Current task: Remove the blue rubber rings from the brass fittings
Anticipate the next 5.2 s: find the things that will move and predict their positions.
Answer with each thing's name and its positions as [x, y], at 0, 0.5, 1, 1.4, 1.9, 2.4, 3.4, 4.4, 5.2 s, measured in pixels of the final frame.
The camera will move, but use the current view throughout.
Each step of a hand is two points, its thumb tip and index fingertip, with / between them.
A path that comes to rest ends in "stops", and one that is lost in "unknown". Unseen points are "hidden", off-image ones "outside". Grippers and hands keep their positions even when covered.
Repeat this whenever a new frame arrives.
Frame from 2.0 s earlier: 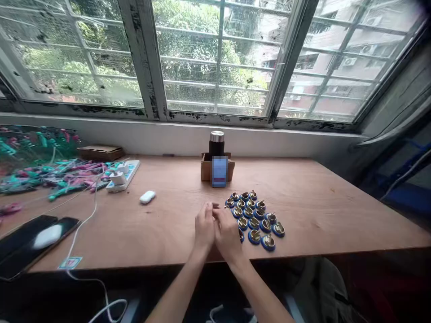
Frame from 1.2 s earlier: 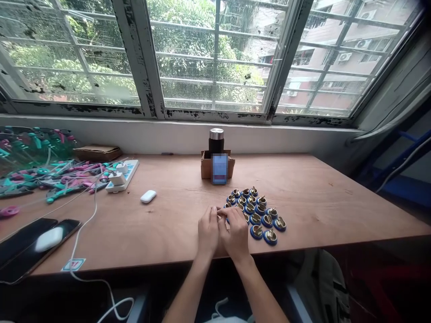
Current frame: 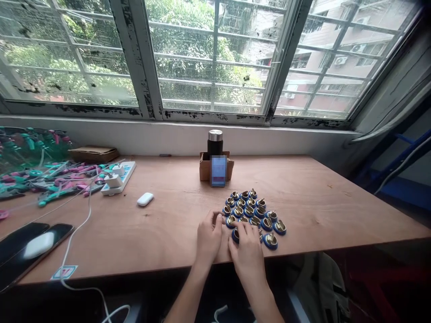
brass fitting: [237, 234] [231, 222] [224, 217] [223, 216] stops
blue rubber ring: [235, 237] [229, 221] [227, 220] [224, 217] [221, 216] [222, 215] [222, 212] stops
left hand: [222, 215]/[226, 216] [223, 214]/[228, 224] [220, 212]/[225, 218] [219, 211]/[223, 218] [216, 210]/[220, 219] [218, 211]/[220, 220] [218, 210]/[219, 208] stops
right hand: [235, 235]/[230, 224] [229, 223]/[224, 218] [222, 220]/[215, 213] [222, 219]/[213, 212] [222, 219]/[214, 211] [221, 219]/[216, 215] [224, 216]/[214, 205] [223, 216]/[217, 207] [224, 216]/[218, 212]

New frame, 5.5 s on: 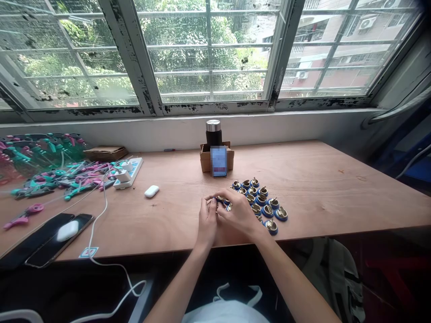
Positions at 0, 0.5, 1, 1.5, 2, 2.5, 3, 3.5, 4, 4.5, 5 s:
brass fitting: [220, 201] [220, 201] [220, 200] [220, 200] [220, 200] [220, 201] [219, 204] [202, 201] [194, 201] [191, 198] [192, 197]
left hand: [215, 198]/[217, 197] [216, 200]/[216, 196] [217, 200]/[217, 196] [216, 199]/[217, 197] [218, 200]/[217, 198] [213, 200]/[213, 198] [210, 200]/[215, 198] [205, 197]/[202, 196] [196, 203]/[197, 197] [192, 198]/[189, 196] [191, 199]/[190, 192]
right hand: [221, 204]/[213, 198] [222, 204]/[214, 199] [220, 203]/[214, 197] [221, 204]/[213, 195] [221, 202]/[214, 194] [218, 209]/[212, 200] [214, 209]/[213, 201] [216, 207]/[215, 198] [209, 209]/[207, 200] [216, 201]/[214, 198] [225, 198]/[222, 195]

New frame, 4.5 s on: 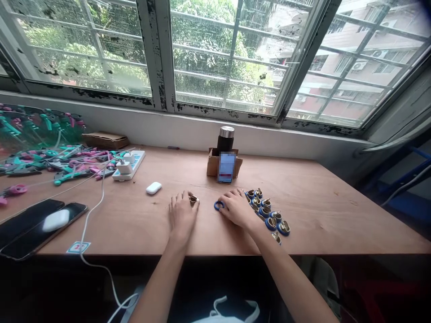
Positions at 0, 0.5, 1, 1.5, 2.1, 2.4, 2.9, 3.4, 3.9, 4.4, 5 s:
brass fitting: [234, 214] [234, 214] [232, 215] [230, 210] [233, 207] [225, 207] [224, 206] [225, 205] [224, 208] [224, 208] [225, 204]
blue rubber ring: [234, 218] [234, 218] [233, 218] [227, 209] [232, 205] [223, 205] [222, 205] [223, 206] [221, 209] [223, 208] [224, 202]
left hand: [196, 200]/[193, 198] [194, 201]/[194, 194] [193, 193]/[192, 188] [217, 203]/[217, 200] [222, 211]/[225, 207] [217, 208]/[218, 205] [219, 203]/[220, 210] [222, 205]/[223, 209] [220, 204]/[219, 214] [220, 202]/[218, 203] [222, 204]/[222, 201]
right hand: [220, 207]/[218, 203] [229, 205]/[225, 201] [228, 207]/[225, 204] [229, 210]/[222, 206] [230, 206]/[224, 202] [225, 208]/[220, 202] [222, 209]/[220, 204] stops

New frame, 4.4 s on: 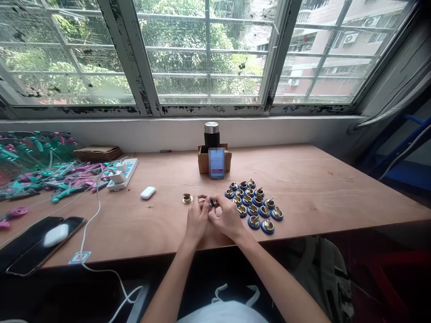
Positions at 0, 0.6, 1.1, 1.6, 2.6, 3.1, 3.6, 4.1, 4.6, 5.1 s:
right hand: [214, 209]/[207, 199] [215, 207]/[209, 193] [214, 208]/[211, 191] [214, 208]/[211, 193] [214, 208]/[210, 195] [214, 209]/[208, 197] [215, 208]/[209, 198] [215, 207]/[209, 197] [215, 207]/[208, 199] [215, 207]/[210, 193]

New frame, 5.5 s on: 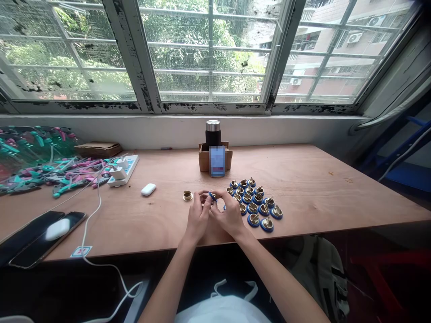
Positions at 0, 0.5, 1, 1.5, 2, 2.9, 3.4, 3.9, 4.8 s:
brass fitting: [213, 196] [213, 195] [213, 198] [211, 198] [208, 199] [199, 196] [197, 198] [201, 198] [193, 197]
brass fitting with blue ring: [242, 209] [242, 209] [242, 209] [242, 209] [242, 209] [242, 209] [242, 209] [242, 209] [229, 207]
left hand: [211, 197]/[210, 193] [212, 198]/[211, 194] [210, 198]/[211, 194] [210, 199]/[210, 194] [207, 199]/[210, 195] [198, 195]/[202, 192] [206, 197]/[198, 190] [203, 201]/[205, 196] [196, 197]/[196, 193]
right hand: [215, 203]/[211, 193] [214, 203]/[210, 191] [214, 204]/[209, 192] [214, 203]/[207, 195] [209, 205]/[205, 195] [208, 204]/[215, 195] [215, 198]/[213, 192] [222, 200]/[215, 198] [230, 207]/[232, 203]

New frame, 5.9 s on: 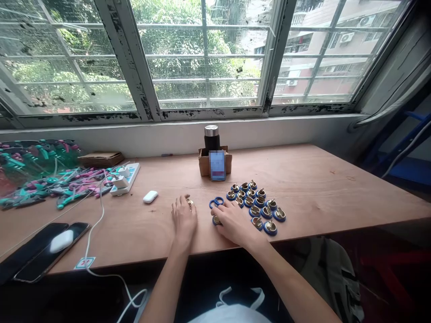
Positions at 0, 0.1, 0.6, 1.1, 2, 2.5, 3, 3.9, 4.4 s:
brass fitting with blue ring: [217, 219] [213, 222] [206, 219] [214, 205] stops
left hand: [191, 202]/[191, 198] [191, 203]/[192, 199] [193, 202]/[196, 200] [203, 199]/[205, 199] [213, 204]/[216, 208] [212, 204]/[215, 207] stops
right hand: [223, 221]/[214, 218] [219, 223]/[210, 221] [210, 223]/[202, 219] [211, 210]/[208, 200] [215, 210]/[211, 201] [214, 210]/[210, 202] [215, 210]/[211, 201] stops

